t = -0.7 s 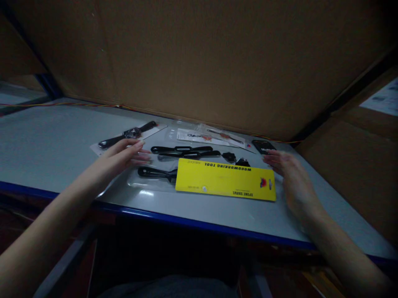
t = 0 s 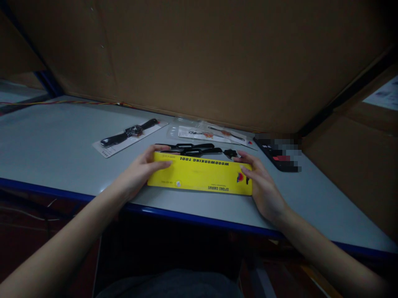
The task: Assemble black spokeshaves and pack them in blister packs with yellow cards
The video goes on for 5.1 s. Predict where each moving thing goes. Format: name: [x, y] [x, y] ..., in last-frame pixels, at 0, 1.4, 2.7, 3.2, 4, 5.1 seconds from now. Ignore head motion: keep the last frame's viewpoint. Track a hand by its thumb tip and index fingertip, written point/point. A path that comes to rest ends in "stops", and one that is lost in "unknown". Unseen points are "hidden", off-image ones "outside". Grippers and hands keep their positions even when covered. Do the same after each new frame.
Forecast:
spokeshave in blister pack with yellow card: [200, 175] [130, 138] hidden [139, 145] stops
clear plastic blister shell: [192, 131] [192, 129] [199, 155] [191, 112] [189, 120] [189, 120]
left hand: [173, 162]/[171, 150] [116, 164]/[137, 151] [202, 145]/[201, 147] [178, 116]/[178, 110] [195, 148]/[190, 147] [201, 141]/[202, 142]
right hand: [242, 168]/[239, 154] [202, 137]/[202, 131] [205, 155]/[200, 156] [212, 143]/[211, 132] [209, 147]/[209, 147] [228, 160]/[235, 154]

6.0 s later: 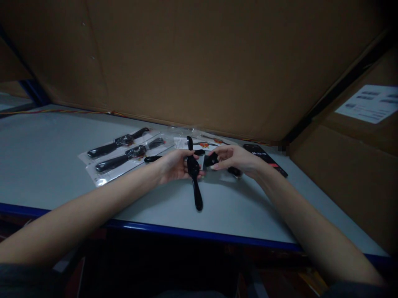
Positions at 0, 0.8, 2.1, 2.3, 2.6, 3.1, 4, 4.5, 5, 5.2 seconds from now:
black spokeshave body: [193, 169] [197, 173] [193, 171] [194, 170] [194, 170] [198, 173] [199, 174] [199, 174] [198, 174] [196, 172]
spokeshave blade with black cap: [210, 161] [199, 170] [197, 170] [197, 169] [197, 169] [200, 173] [201, 173] [202, 173] hidden hidden
small silver screw: hidden hidden [238, 163] [236, 162] [234, 161] [206, 168] [201, 170] stops
left hand: [197, 153]/[202, 158] [204, 173]/[207, 160] [199, 164]/[198, 159] [199, 164]/[199, 159] [199, 161]/[203, 163] [200, 173]/[204, 161] [201, 178]/[208, 167] [203, 180]/[207, 166] [202, 177]/[207, 163] [200, 175]/[204, 160]
right hand: [213, 171]/[208, 158] [205, 159]/[207, 155] [239, 167]/[238, 163] [237, 167]/[237, 164] [235, 161]/[239, 161] [203, 168]/[210, 163] [200, 168]/[199, 166] [201, 167]/[199, 165] [201, 170]/[198, 167] [201, 173]/[201, 170]

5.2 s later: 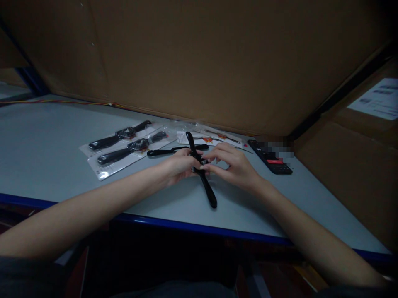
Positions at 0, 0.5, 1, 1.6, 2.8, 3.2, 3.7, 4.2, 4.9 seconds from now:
right hand: [204, 168]/[205, 164] [205, 167]/[206, 166] [204, 164]/[198, 163] [205, 163]/[210, 169] [205, 163]/[203, 168] [208, 158]/[210, 168] [208, 161]/[207, 168] [208, 159]/[204, 164] [207, 163]/[211, 164]

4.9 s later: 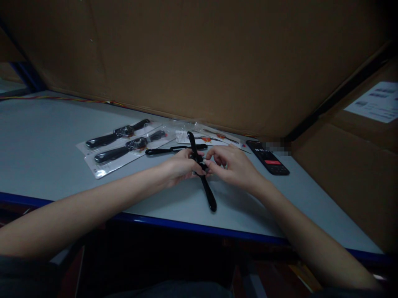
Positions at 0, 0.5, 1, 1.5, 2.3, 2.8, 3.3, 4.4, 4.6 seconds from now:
black spokeshave body: [200, 167] [204, 162] [206, 161] [205, 163] [201, 162] [203, 183] [189, 175] [198, 159] [199, 162]
spokeshave blade with black cap: [203, 166] [208, 160] [211, 160] [210, 163] [205, 161] [208, 186] [193, 177] [202, 157] [205, 157]
small silver screw: [205, 162] [210, 160] [212, 161] [210, 163] [206, 162] [207, 188] [195, 177] hidden hidden
clear plastic blister shell: [219, 134] [219, 134] [219, 134] [219, 134] [219, 134] [219, 134] [216, 130] [206, 156] [203, 160]
left hand: [205, 175]/[208, 154] [209, 171]/[214, 148] [210, 172]/[219, 145] [209, 175]/[220, 151] [205, 174]/[215, 149] [210, 193]/[222, 178] [208, 172]/[205, 173] [193, 129]/[212, 147] [208, 161]/[214, 152]
right hand: [206, 163]/[210, 164] [210, 154]/[217, 161] [214, 154]/[223, 165] [212, 169]/[211, 158] [210, 169]/[201, 154] [220, 147]/[215, 156] [208, 138]/[205, 135] [221, 149]/[218, 148] [225, 150]/[213, 149]

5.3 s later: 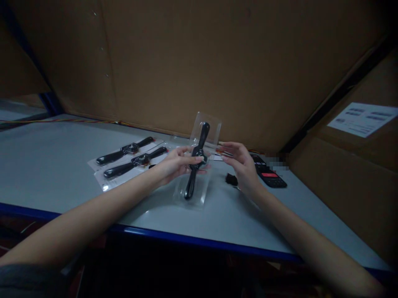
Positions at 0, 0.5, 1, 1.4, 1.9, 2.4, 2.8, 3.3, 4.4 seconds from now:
black spokeshave body: [197, 159] [224, 184] [208, 173] [185, 155] [180, 162] [181, 162] [177, 158] [171, 152] [153, 142]
clear plastic blister shell: [198, 159] [238, 197] [213, 180] [186, 157] [182, 162] [181, 162] [178, 157] [170, 152] [152, 141]
yellow and white backing card: [217, 150] [217, 150] [217, 150] [217, 150] [216, 150] [218, 148] [232, 152] [235, 162] [239, 189]
left hand: [206, 161]/[205, 153] [216, 186]/[230, 190] [205, 163]/[207, 172] [197, 164]/[197, 157] [190, 163]/[188, 157] [189, 165]/[188, 158] [187, 160]/[185, 153] [182, 154]/[177, 146] [166, 143]/[159, 133]
right hand: [222, 160]/[223, 147] [214, 173]/[208, 166] [213, 166]/[204, 157] [221, 148]/[221, 136] [222, 157]/[226, 150] [222, 146]/[225, 148] [239, 151]/[234, 151] [249, 173]/[236, 150] [240, 186]/[220, 174]

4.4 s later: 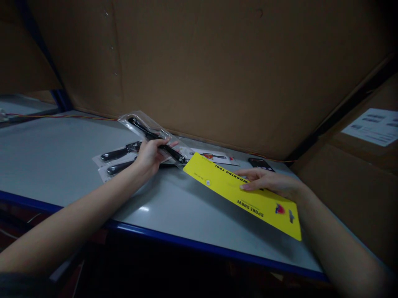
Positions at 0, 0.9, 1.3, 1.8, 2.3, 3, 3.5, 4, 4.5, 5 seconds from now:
black spokeshave body: [157, 141] [166, 144] [174, 133] hidden hidden hidden [148, 136] [124, 144] [122, 143] [115, 147]
clear plastic blister shell: [156, 139] [165, 141] [176, 131] hidden hidden hidden [150, 136] [125, 143] [120, 142] [111, 142]
yellow and white backing card: [244, 194] [223, 188] [203, 179] [192, 161] [192, 156] [177, 110] [151, 139] [124, 147] [121, 146] [113, 146]
clear plastic blister shell: [189, 140] [189, 140] [189, 140] [189, 140] [189, 140] [189, 140] [189, 140] [189, 140] [186, 140] [191, 130]
left hand: [170, 142]/[163, 132] [180, 146]/[180, 141] [201, 165]/[200, 156] [203, 162]/[201, 155] [195, 148]/[193, 144] [182, 119]/[179, 109] [148, 138]/[148, 134] [151, 140]/[138, 137] [149, 138]/[135, 135] [159, 127]/[155, 127]
right hand: [244, 191]/[224, 177] [226, 186]/[213, 171] [206, 180]/[208, 174] [204, 181]/[206, 191] [206, 190]/[203, 184] [230, 157]/[218, 172] [236, 155]/[230, 162] [226, 156]/[224, 156] [199, 147]/[197, 137] [216, 127]/[204, 126]

